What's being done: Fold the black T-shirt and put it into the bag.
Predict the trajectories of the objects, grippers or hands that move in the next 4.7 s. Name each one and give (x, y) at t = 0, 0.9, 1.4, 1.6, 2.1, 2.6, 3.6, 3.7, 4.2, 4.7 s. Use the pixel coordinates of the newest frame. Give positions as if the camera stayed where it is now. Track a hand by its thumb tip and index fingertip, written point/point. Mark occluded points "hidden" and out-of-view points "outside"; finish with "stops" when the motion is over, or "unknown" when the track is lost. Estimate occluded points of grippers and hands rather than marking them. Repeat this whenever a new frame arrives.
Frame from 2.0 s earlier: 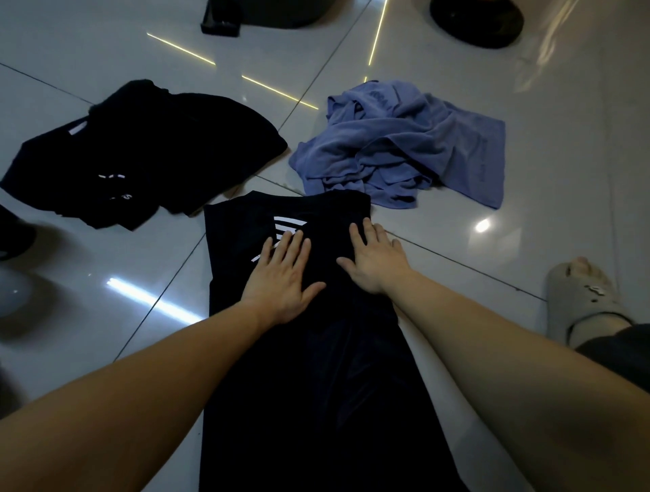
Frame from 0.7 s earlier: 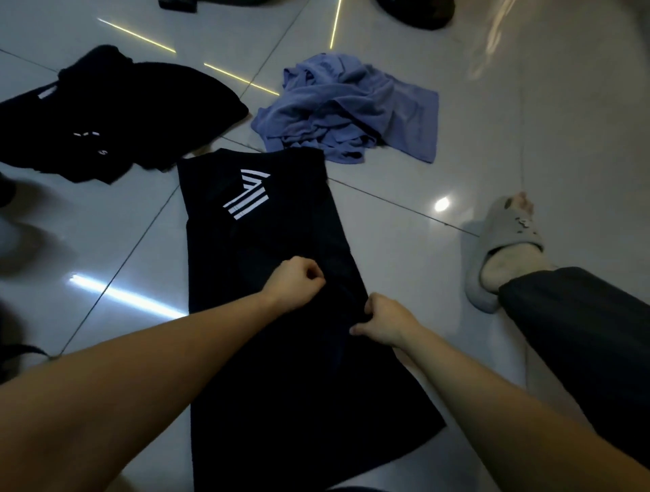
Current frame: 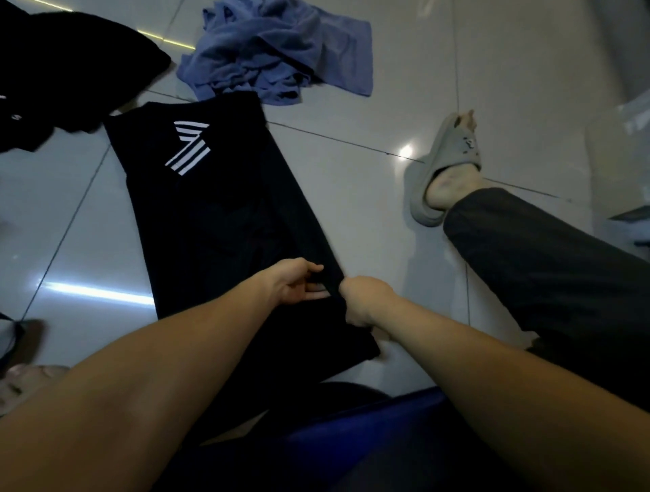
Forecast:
black T-shirt with white stripes: (236, 254) (242, 257) (246, 255) (247, 257) (250, 259) (248, 257) (240, 229) (234, 222) (233, 220) (234, 229)
left hand: (323, 274)/(326, 273) (269, 292)/(269, 299) (190, 317)/(153, 328) (205, 337)/(189, 342) (191, 331)/(177, 339) (171, 226)/(149, 230) (116, 96)/(118, 97) (105, 85)/(108, 85) (109, 100)/(102, 82) (189, 263)/(175, 263)
right hand: (351, 313)/(349, 300) (344, 323)/(352, 318) (333, 300)/(349, 295) (350, 319)/(359, 317) (323, 282)/(336, 272) (282, 198)/(289, 193) (242, 90)/(243, 84) (245, 80)/(245, 79) (252, 81)/(255, 70) (276, 236)/(284, 226)

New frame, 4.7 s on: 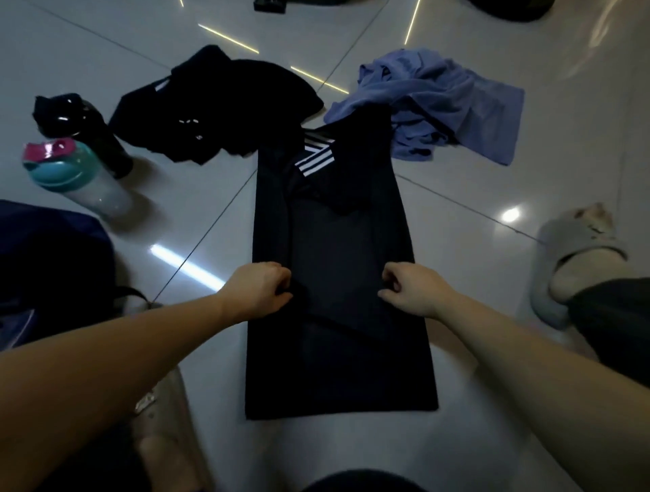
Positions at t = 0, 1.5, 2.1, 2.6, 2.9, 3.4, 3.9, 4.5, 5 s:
black T-shirt with white stripes: (335, 269) (334, 271) (333, 276) (329, 266) (330, 251) (326, 233) stops
left hand: (291, 293)/(280, 290) (263, 402)/(266, 388) (261, 401)/(263, 399) (245, 337)/(248, 346) (249, 292)/(260, 292) (246, 241)/(260, 236) (251, 227)/(248, 219) (261, 253)/(244, 261) (257, 301)/(237, 301)
right hand: (378, 291)/(387, 283) (413, 432)/(405, 385) (422, 405)/(411, 386) (433, 353)/(431, 356) (426, 294)/(415, 291) (410, 242)/(400, 231) (400, 234)/(405, 234) (396, 270)/(401, 280) (406, 297)/(413, 302)

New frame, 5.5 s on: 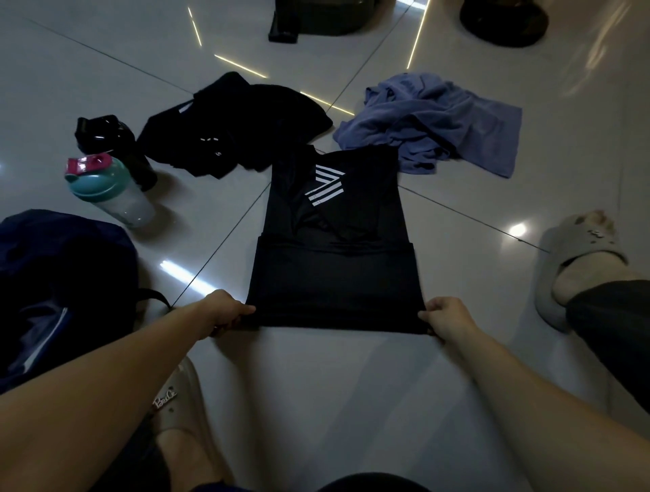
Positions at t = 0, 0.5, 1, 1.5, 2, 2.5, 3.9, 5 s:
black T-shirt with white stripes: (335, 249) (332, 250) (332, 250) (332, 250) (332, 249) (332, 249) (345, 306) (339, 293)
left hand: (253, 311)/(237, 319) (270, 300)/(270, 279) (295, 283)/(279, 242) (264, 350)/(279, 302) (254, 329)/(262, 315) (254, 322)/(259, 321) (245, 259)/(247, 263) (277, 221)/(271, 226)
right hand: (420, 318)/(422, 321) (400, 303)/(407, 274) (372, 288)/(383, 252) (403, 350)/(386, 298) (413, 331)/(391, 296) (413, 328)/(406, 324) (459, 299)/(451, 299) (419, 257)/(424, 261)

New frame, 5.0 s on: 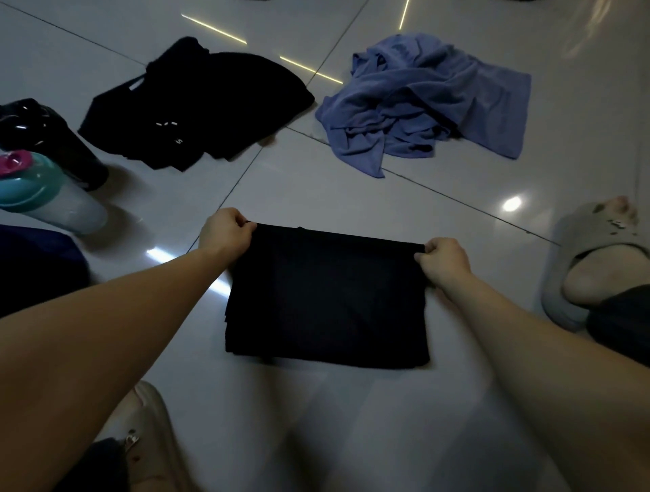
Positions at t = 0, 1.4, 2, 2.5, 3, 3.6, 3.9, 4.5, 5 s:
black T-shirt with white stripes: (328, 297) (326, 297) (330, 304) (325, 309) (328, 310) (328, 312) (332, 313) (321, 316) (309, 310)
left hand: (252, 221)/(246, 227) (227, 342)/(221, 348) (243, 347)/(232, 348) (215, 331)/(210, 344) (257, 256)/(249, 251) (275, 248)/(268, 228) (363, 270)/(360, 252) (377, 269)/(364, 265) (319, 269)/(325, 266)
right hand: (416, 256)/(422, 260) (414, 356)/(432, 366) (400, 330)/(400, 326) (406, 332)/(400, 330) (424, 264)/(420, 252) (404, 272)/(412, 275) (402, 270)/(399, 262) (396, 244)/(373, 266) (381, 340)/(381, 333)

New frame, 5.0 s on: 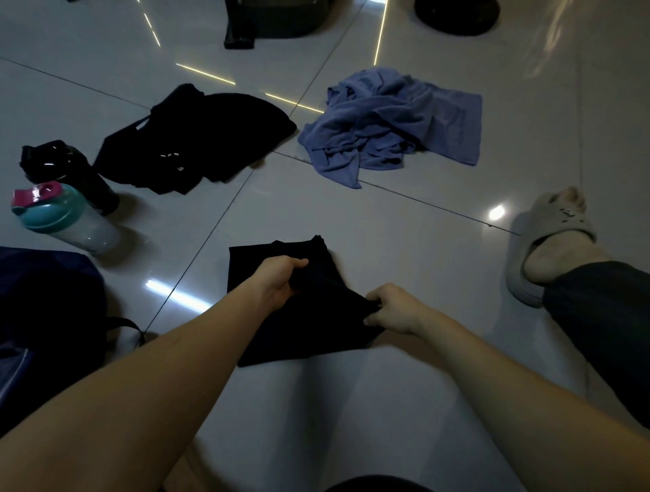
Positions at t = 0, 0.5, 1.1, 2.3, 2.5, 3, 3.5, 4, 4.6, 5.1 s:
black T-shirt with white stripes: (303, 306) (309, 287) (340, 169) (301, 318) (300, 316) (301, 310) (298, 317) stops
left hand: (308, 266)/(313, 263) (290, 227)/(281, 209) (256, 145)/(270, 131) (268, 262)/(257, 260) (302, 230)/(307, 208) (297, 221)/(291, 222) (288, 243)/(282, 242) (307, 233)/(298, 220) (287, 234)/(284, 235) (300, 237)/(291, 218)
right hand: (366, 324)/(366, 318) (382, 262)/(382, 261) (397, 171)/(388, 166) (380, 264)/(379, 255) (367, 259)/(361, 247) (364, 254)/(361, 251) (364, 253)/(358, 244) (369, 252)/(357, 252) (362, 252)/(362, 253) (368, 237)/(362, 236)

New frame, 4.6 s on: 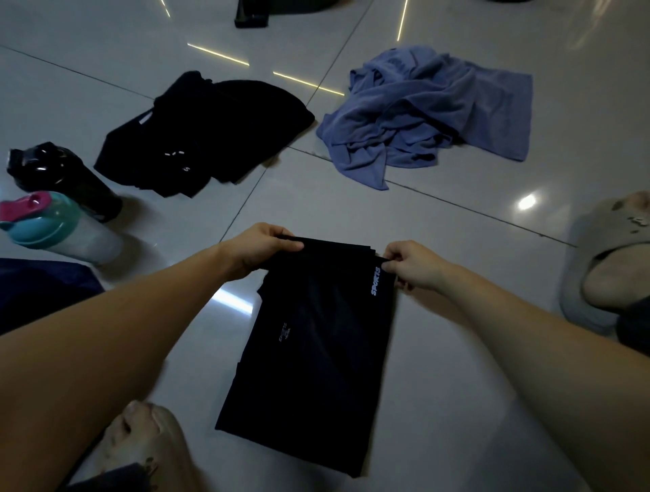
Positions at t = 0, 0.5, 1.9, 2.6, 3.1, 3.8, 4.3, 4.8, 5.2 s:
black T-shirt with white stripes: (313, 350) (314, 348) (312, 344) (316, 346) (316, 346) (307, 350) (308, 355) (314, 291) (299, 189)
left hand: (302, 248)/(299, 249) (318, 248)/(307, 226) (295, 226)/(287, 216) (272, 284)/(259, 282) (268, 377)/(238, 360) (272, 293)/(251, 287) (293, 255)/(295, 243) (286, 216)/(286, 206) (260, 143)/(240, 133)
right hand: (388, 267)/(389, 268) (395, 249)/(388, 247) (375, 246)/(375, 233) (365, 322)/(376, 286) (340, 443)/(353, 406) (377, 287)/(389, 270) (342, 274)/(348, 266) (350, 218)/(360, 221) (367, 161)/(357, 152)

